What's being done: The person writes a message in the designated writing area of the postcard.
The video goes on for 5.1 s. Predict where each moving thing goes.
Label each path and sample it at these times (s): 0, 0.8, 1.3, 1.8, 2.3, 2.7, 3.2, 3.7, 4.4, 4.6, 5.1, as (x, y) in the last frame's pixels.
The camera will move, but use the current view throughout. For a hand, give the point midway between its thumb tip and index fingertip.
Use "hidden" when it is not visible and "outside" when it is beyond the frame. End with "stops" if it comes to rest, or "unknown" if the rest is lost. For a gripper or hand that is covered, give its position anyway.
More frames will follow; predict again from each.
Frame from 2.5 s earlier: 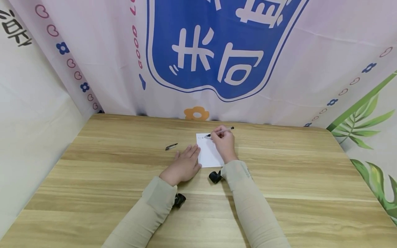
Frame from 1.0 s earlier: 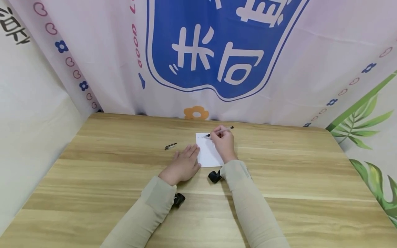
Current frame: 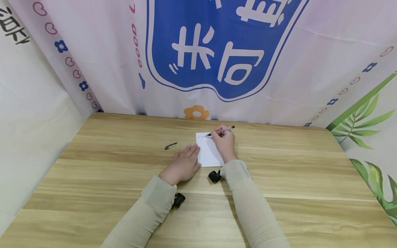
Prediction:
clear pen with black grip: (220, 132) (219, 132) (220, 131) (220, 131) (220, 132) (220, 132) (221, 132) (220, 132) (221, 132) (225, 131) (233, 130)
right hand: (208, 132) (207, 132) (207, 133) (207, 132) (208, 132) (208, 132) (208, 133) (207, 133) (209, 133) (212, 131) (222, 128)

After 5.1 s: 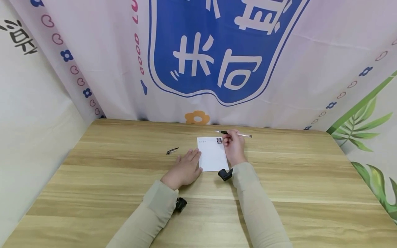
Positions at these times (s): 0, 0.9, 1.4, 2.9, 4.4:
clear pen with black grip: (234, 134) (236, 142) (234, 143) (229, 142) (228, 143)
clear and black pen cap: (172, 150) (172, 150) (172, 150) (174, 150) (187, 151)
right hand: (223, 132) (223, 141) (221, 142) (217, 140) (216, 141)

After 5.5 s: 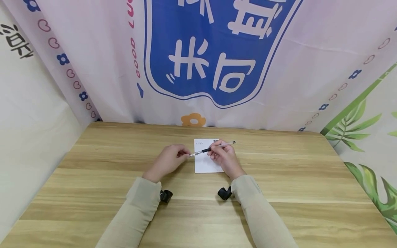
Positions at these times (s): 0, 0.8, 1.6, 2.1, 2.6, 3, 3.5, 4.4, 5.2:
clear pen with black grip: (216, 147) (216, 146) (219, 148) (218, 148) (219, 149) (218, 149) (216, 148) (206, 158) (221, 147)
clear and black pen cap: (195, 154) (198, 151) (201, 150) (202, 151) (203, 151) (201, 151) (196, 148) (192, 144) (213, 131)
left hand: (185, 156) (188, 153) (189, 151) (190, 151) (192, 152) (190, 152) (186, 147) (183, 140) (184, 143)
right hand: (206, 147) (206, 147) (209, 146) (209, 146) (209, 147) (208, 147) (204, 148) (199, 153) (214, 144)

